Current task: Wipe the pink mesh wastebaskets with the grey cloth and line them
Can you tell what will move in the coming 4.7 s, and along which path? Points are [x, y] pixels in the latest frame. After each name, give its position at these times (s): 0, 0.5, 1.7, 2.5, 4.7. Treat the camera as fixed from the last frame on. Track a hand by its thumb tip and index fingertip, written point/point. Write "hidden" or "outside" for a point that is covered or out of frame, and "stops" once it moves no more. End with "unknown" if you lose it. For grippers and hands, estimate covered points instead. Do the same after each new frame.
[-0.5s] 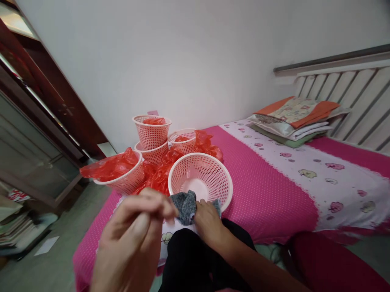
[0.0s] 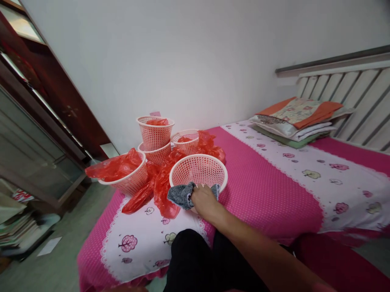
empty pink mesh wastebasket: [199, 180] [200, 187] [212, 203] [208, 203] [195, 179]
grey cloth: [185, 195] [188, 211] [176, 187] [230, 184] [234, 195]
right hand: [193, 197]/[194, 200] [198, 217]/[196, 217] [173, 198]/[169, 195] [228, 179]/[229, 174] [232, 204]/[233, 195]

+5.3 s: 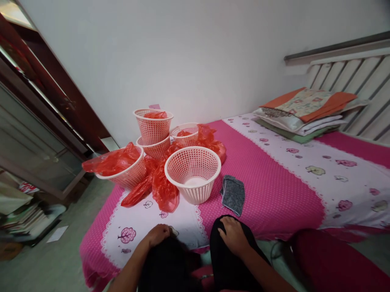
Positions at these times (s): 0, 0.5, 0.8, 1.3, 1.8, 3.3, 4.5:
left hand: [169, 236]/[167, 239] [171, 236]/[170, 236] [155, 240]/[156, 242] [154, 242]/[154, 245] [149, 241]/[149, 240] [156, 243]/[158, 242] [154, 248]/[153, 237]

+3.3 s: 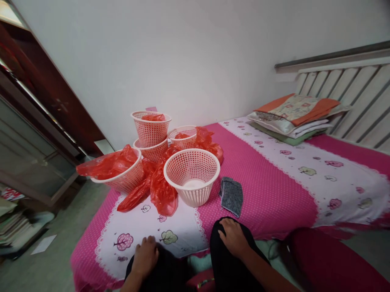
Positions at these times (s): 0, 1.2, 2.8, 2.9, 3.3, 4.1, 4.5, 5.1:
red plastic bag: [163, 192] [163, 192] [163, 192] [163, 192] [163, 192] [156, 206] [160, 213] [160, 213]
right hand: [221, 230]/[219, 225] [220, 230]/[218, 225] [221, 234]/[216, 228] [221, 235]/[216, 228] [221, 234]/[217, 230] [223, 235]/[219, 231] [222, 235]/[218, 231] [232, 213]/[229, 205]

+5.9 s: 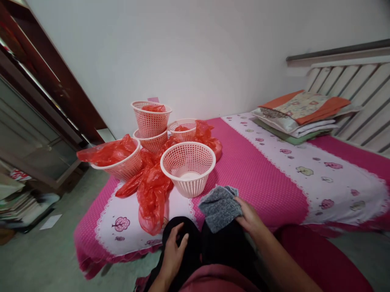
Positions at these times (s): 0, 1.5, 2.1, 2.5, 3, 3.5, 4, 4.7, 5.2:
grey cloth: [219, 208] [204, 222] [203, 222] [198, 219] [201, 211] [190, 224] [188, 219] [186, 223] [182, 216]
left hand: [186, 234]/[183, 223] [193, 226]/[200, 217] [181, 207]/[187, 204] [177, 205]/[169, 191] [182, 216]/[178, 197] [175, 220]/[175, 199] [166, 221]/[170, 198] [164, 218]/[169, 203] [165, 218]/[170, 202]
right hand: [230, 196]/[228, 198] [218, 198]/[210, 194] [224, 200]/[215, 195] [211, 207]/[207, 202] [226, 191]/[217, 190] [212, 204]/[207, 197] [213, 195]/[202, 195] [207, 201]/[202, 201] [213, 196]/[210, 206]

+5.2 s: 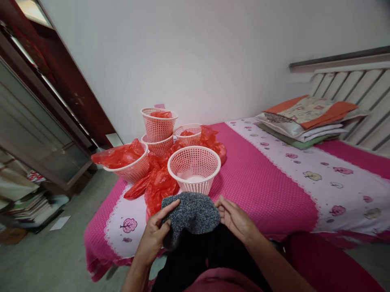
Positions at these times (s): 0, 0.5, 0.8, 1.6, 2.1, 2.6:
grey cloth: [190, 216] [188, 218] [185, 216] [192, 214] [193, 213] [198, 236]
left hand: [174, 217]/[178, 202] [171, 219]/[175, 203] [170, 216]/[174, 202] [171, 214]/[173, 200] [176, 214]/[176, 209] [174, 208]/[175, 216]
right hand: [219, 197]/[216, 207] [212, 202]/[215, 208] [206, 208]/[213, 213] [213, 195]/[223, 197] [213, 200]/[210, 184] [209, 215]/[204, 208]

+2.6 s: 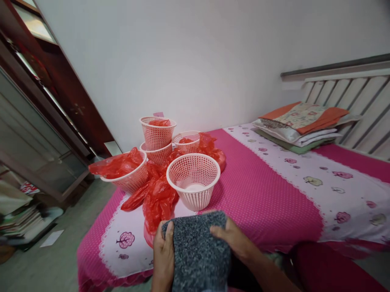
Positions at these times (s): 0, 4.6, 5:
empty pink mesh wastebasket: [194, 181] [203, 195] [202, 195]
grey cloth: [199, 251] [223, 181] [230, 197]
left hand: [173, 220]/[175, 229] [185, 208]/[179, 196] [181, 203]/[177, 194]
right hand: [210, 227]/[204, 219] [227, 178]/[227, 174] [233, 196]/[237, 189]

